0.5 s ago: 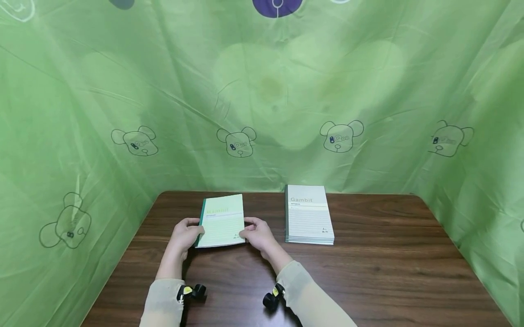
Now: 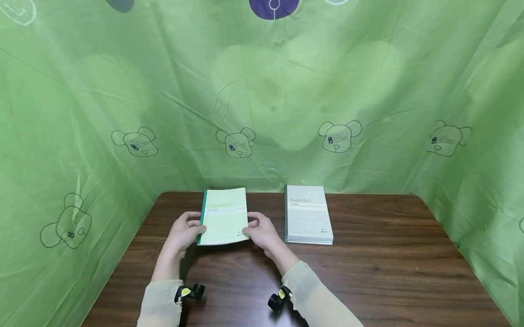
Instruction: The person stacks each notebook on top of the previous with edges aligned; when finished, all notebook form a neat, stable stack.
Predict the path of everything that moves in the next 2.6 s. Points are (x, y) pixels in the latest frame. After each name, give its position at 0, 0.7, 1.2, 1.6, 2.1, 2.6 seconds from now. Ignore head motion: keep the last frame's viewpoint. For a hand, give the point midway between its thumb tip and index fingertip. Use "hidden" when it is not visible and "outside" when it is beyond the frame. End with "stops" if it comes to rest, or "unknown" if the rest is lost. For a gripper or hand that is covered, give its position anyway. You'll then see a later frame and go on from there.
light green notebook: (224, 216) (247, 200) (270, 194) (288, 196) (306, 203) (308, 209)
left hand: (201, 221) (223, 203) (246, 199) (265, 202) (284, 211) (287, 216)
right hand: (243, 225) (267, 211) (291, 206) (310, 209) (327, 213) (329, 217)

